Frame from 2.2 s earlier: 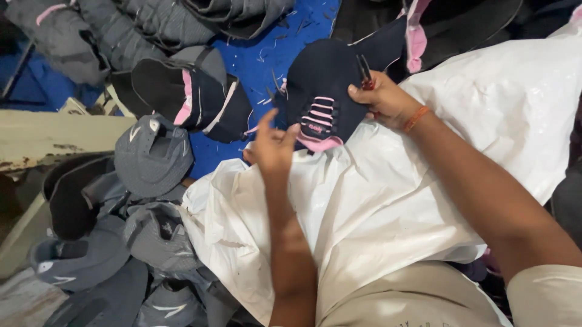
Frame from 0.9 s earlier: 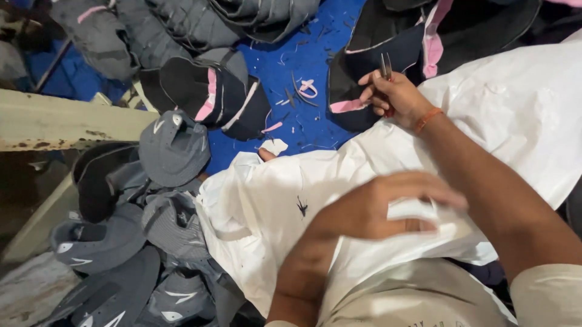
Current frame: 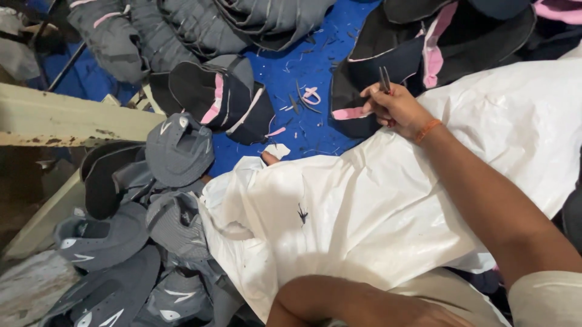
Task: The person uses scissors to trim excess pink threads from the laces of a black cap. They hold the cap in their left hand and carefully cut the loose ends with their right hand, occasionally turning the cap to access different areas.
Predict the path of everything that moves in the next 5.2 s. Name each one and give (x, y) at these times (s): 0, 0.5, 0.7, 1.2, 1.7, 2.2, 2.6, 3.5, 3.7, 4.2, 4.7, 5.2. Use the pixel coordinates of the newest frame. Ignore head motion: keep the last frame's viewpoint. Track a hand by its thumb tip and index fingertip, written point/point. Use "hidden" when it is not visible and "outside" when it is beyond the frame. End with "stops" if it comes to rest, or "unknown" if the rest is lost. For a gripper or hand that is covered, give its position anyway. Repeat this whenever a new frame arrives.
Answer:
red-handled thread snips: (386, 84) (381, 88) (380, 89) (378, 92) (375, 94) (373, 96) (374, 94) hidden hidden (375, 36) (360, 71) (372, 69)
navy shoe upper with pink laces: (387, 53) (387, 53) (387, 53) (387, 53) (387, 53) (387, 53) (387, 53) (387, 53) (392, 22) (260, 39) (327, 30) (334, 50)
left hand: outside outside outside/(477, 310) outside outside (454, 269)/(469, 254) (343, 138)/(341, 124) (272, 85)/(252, 72) (377, 89)/(369, 59) (264, 89)/(264, 81) (266, 99)/(277, 83) (308, 114)/(301, 109)
right hand: (373, 86)/(366, 95) (366, 95)/(362, 99) (363, 99)/(361, 101) (363, 100)/(360, 103) (360, 102)/(360, 106) (359, 103)/(358, 107) (364, 101)/(358, 108) (377, 18)/(370, 29) (399, 1)/(387, 23) (358, 40)/(355, 40) (338, 93)/(325, 76) (351, 90)/(334, 64)

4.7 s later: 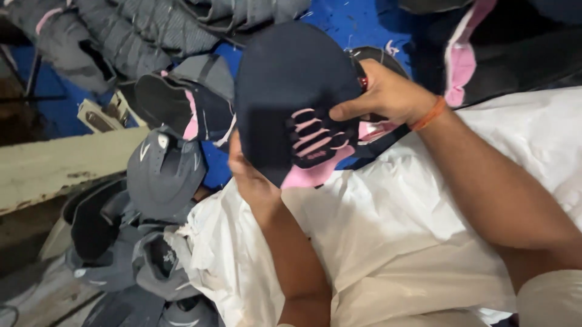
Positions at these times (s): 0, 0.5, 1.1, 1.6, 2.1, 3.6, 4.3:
red-handled thread snips: (363, 82) (380, 73) (381, 73) (371, 72) (349, 70) (359, 71) (315, 109)
navy shoe upper with pink laces: (300, 104) (319, 101) (320, 106) (323, 115) (257, 95) (297, 62) (285, 86)
left hand: (235, 154)/(251, 115) (297, 136)/(290, 125) (296, 144)/(287, 122) (331, 168)/(321, 134) (290, 126)/(271, 115) (318, 105)/(315, 107) (292, 124)/(286, 127)
right hand: (333, 117)/(317, 87) (351, 106)/(329, 63) (355, 107)/(330, 57) (352, 103)/(338, 92) (336, 82)/(340, 88) (328, 94)/(343, 70) (318, 109)/(325, 98)

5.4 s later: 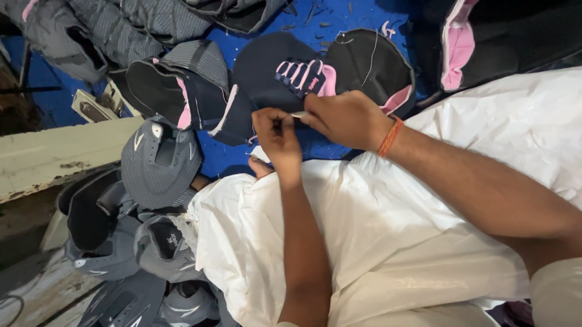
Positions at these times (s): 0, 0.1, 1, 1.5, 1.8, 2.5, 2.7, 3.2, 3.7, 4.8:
red-handled thread snips: (301, 115) (300, 102) (333, 72) (329, 77) (331, 77) (342, 67) (343, 77) (341, 75) (353, 56) (363, 40)
navy shoe upper with pink laces: (280, 74) (278, 77) (268, 73) (258, 73) (253, 66) (259, 86) (272, 88) (279, 78) (283, 79) (295, 68)
left hand: (290, 117)/(285, 118) (282, 115)/(278, 117) (295, 115)/(278, 108) (303, 112)/(298, 106) (288, 115)/(244, 119) (292, 125)/(261, 107) (233, 136)/(182, 143) (313, 90)/(310, 90) (322, 100)/(324, 95) (329, 90)/(320, 91)
right hand: (304, 122)/(318, 114) (304, 113)/(315, 105) (314, 93)/(329, 96) (311, 97)/(316, 93) (312, 96)/(321, 93) (317, 79)/(317, 79) (316, 82)/(322, 81) (321, 78)/(327, 88) (328, 76)/(335, 73) (330, 55)/(343, 58)

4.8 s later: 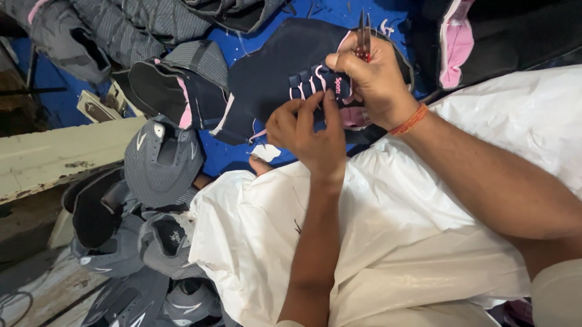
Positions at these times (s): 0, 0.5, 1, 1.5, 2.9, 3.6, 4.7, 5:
red-handled thread snips: (364, 44) (365, 41) (368, 38) (364, 41) (370, 26) (367, 31) (356, 43) (363, 37)
navy shoe upper with pink laces: (296, 73) (296, 70) (294, 70) (294, 69) (298, 66) (299, 75) (310, 95) (305, 90)
left hand: (330, 94)/(320, 95) (321, 97)/(318, 96) (326, 96)/(318, 84) (330, 85)/(329, 86) (323, 118)/(329, 102) (313, 113)/(315, 98) (325, 141)/(332, 128) (311, 125)/(307, 106)
right hand: (331, 59)/(343, 62) (336, 55)/(345, 65) (338, 51)/(351, 61) (336, 53)/(345, 67) (346, 36)/(354, 52) (343, 43)/(354, 57) (331, 62)/(345, 67) (336, 50)/(344, 60)

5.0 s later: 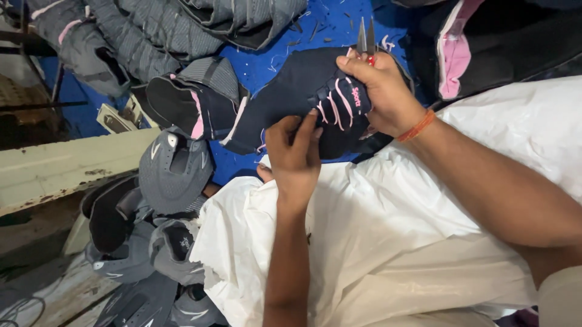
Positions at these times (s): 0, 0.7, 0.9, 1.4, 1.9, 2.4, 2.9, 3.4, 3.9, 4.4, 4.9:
red-handled thread snips: (367, 47) (359, 54) (362, 50) (362, 52) (353, 60) (356, 58) (352, 62) (350, 67) (346, 69) (341, 74) (340, 74)
navy shoe upper with pink laces: (311, 98) (319, 110) (317, 102) (317, 99) (310, 101) (310, 94) (309, 95) (308, 96) (306, 98) (306, 103) (306, 104)
left hand: (316, 132)/(313, 114) (304, 134)/(301, 124) (309, 121)/(295, 116) (310, 130)/(307, 129) (308, 129)/(306, 132) (319, 114)/(320, 112) (325, 115)/(323, 114) (320, 118)/(322, 117) (322, 120)/(323, 119) (320, 126)/(320, 128) (313, 125)/(307, 113)
right hand: (341, 60)/(349, 69) (334, 74)/(341, 83) (338, 65)/(347, 74) (335, 71)/(346, 76) (331, 84)/(346, 90) (334, 77)/(348, 80) (332, 82)/(342, 85) (329, 85)/(341, 86) (324, 91)/(340, 90) (320, 94)/(338, 92) (321, 95)/(334, 94)

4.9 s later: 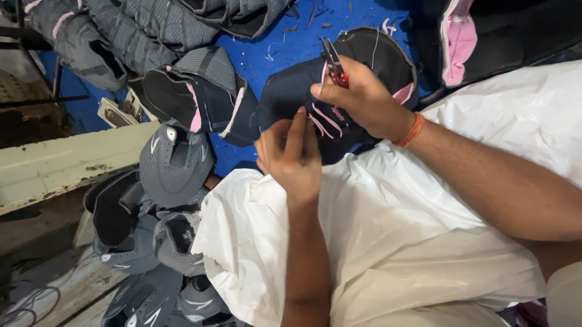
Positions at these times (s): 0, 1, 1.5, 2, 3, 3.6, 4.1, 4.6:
red-handled thread snips: (335, 68) (331, 73) (335, 70) (331, 73) (326, 82) (333, 62) (324, 90) (327, 92)
navy shoe upper with pink laces: (300, 100) (294, 103) (296, 97) (293, 99) (288, 102) (289, 106) (250, 112) (253, 104)
left hand: (309, 122)/(302, 109) (307, 127)/(287, 124) (321, 121)/(321, 120) (320, 123)/(319, 124) (307, 129)/(303, 135) (290, 134)/(242, 123) (270, 145)/(247, 128) (260, 140)/(221, 129)
right hand: (315, 91)/(329, 89) (310, 93)/(329, 93) (316, 83)/(325, 86) (313, 91)/(319, 83) (305, 94)/(323, 94) (317, 95)/(322, 87) (310, 110)/(297, 80) (314, 132)/(303, 114)

